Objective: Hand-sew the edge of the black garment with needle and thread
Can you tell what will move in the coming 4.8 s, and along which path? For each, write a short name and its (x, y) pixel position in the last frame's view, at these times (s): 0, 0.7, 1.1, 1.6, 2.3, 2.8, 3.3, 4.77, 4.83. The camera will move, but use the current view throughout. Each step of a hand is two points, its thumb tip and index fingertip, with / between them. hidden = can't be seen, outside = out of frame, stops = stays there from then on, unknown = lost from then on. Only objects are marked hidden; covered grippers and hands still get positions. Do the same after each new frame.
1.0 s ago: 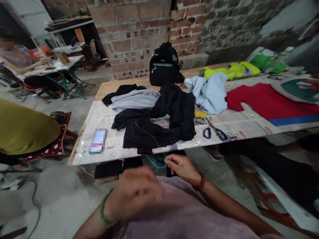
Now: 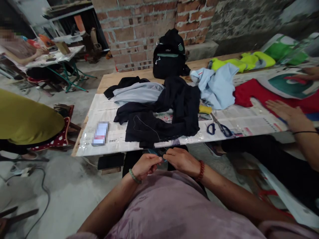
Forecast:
sewing needle with white thread: (163, 157) (161, 153) (161, 153) (161, 154) (161, 155) (160, 155) (161, 154) (213, 120) (217, 121)
left hand: (163, 157)/(161, 164) (160, 152)/(160, 154) (158, 155)/(162, 153) (159, 155)/(159, 157) (160, 157)/(159, 159) (158, 157)/(157, 159) (155, 156)/(153, 157) (69, 156)/(62, 157) (70, 156)/(63, 157)
right hand: (167, 158)/(165, 161) (164, 157)/(158, 158) (163, 155)/(160, 157) (164, 155)/(161, 157) (164, 156)/(160, 158) (163, 156)/(160, 159) (165, 153)/(163, 155) (216, 121)/(214, 121) (219, 123)/(217, 122)

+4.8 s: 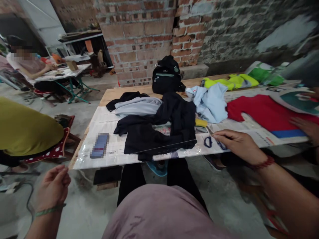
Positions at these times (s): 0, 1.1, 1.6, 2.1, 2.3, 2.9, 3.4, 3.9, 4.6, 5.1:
sewing needle with white thread: (210, 135) (231, 135) (269, 132) (169, 152) (166, 153) (168, 151) (170, 152) (169, 157) stops
left hand: (72, 167)/(64, 168) (112, 187)/(111, 186) (126, 180)/(125, 176) (156, 155)/(157, 151) (155, 151)/(156, 151) (151, 151)/(153, 149) (125, 147)/(128, 146) (167, 156)/(164, 160) (159, 161)/(157, 163) (141, 157)/(142, 157)
right hand: (214, 137)/(212, 136) (244, 133)/(249, 133) unknown

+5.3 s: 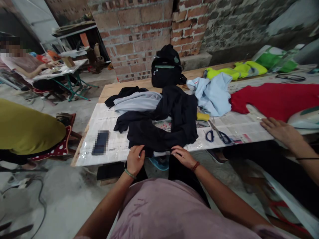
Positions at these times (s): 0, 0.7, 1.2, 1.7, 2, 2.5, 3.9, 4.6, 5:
sewing needle with white thread: (171, 152) (172, 147) (170, 152) (163, 153) (162, 153) (162, 153) (161, 153) (161, 153) (169, 153)
left hand: (144, 151)/(145, 146) (162, 150)/(162, 150) (161, 150)/(162, 149) (160, 150)/(161, 149) (159, 150)/(160, 149) (159, 150)/(160, 149) stops
right hand: (174, 153)/(172, 155) (173, 148)/(171, 150) (173, 153)/(170, 153) (165, 156)/(163, 157) (164, 156)/(162, 157) (164, 156)/(162, 158) (163, 154)/(162, 158) (161, 153)/(161, 157) (171, 152)/(168, 152)

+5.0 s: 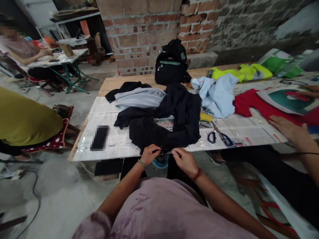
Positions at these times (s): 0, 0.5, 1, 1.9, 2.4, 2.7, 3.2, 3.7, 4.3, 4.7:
sewing needle with white thread: (170, 152) (162, 147) (161, 147) (160, 144) (161, 142) (160, 144) (160, 144) (164, 141) (171, 125) (208, 112)
left hand: (159, 151)/(161, 150) (158, 150)/(161, 150) (159, 150)/(161, 149) (159, 150)/(160, 148) (158, 149)/(159, 148) (158, 149)/(160, 148) (158, 149)/(161, 146) stops
right hand: (173, 151)/(170, 152) (161, 147)/(160, 148) (160, 146)/(160, 147) (158, 141)/(159, 142) (161, 145)/(161, 143) (160, 144)/(159, 146) (160, 143)/(161, 143) (163, 141)/(164, 140) (174, 120)/(174, 121) (215, 107)/(215, 106)

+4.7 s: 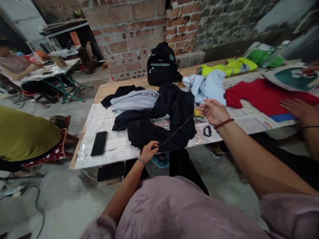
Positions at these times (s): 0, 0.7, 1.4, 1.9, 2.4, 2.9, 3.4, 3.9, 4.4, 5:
sewing needle with white thread: (200, 108) hidden hidden (172, 123) (167, 146) stops
left hand: (158, 148)/(159, 143) (158, 149)/(159, 144) (158, 149)/(159, 144) (158, 149)/(159, 144) (155, 149)/(159, 144) (130, 148)/(132, 148) (142, 146)/(145, 143) (160, 150)/(158, 149) (151, 147)/(151, 147) (123, 152)/(126, 152)

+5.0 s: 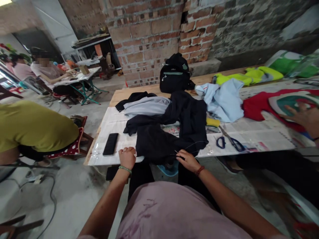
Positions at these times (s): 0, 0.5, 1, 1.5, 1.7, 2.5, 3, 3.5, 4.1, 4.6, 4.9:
left hand: (132, 154)/(136, 154) (152, 161)/(153, 159) (168, 162)/(166, 159) (163, 158)/(164, 157) (164, 157)/(165, 156) (161, 160)/(163, 152) (136, 152)/(134, 146) (164, 161)/(165, 156) (169, 166)/(168, 166) (178, 160)/(172, 147) (177, 157)/(172, 148)

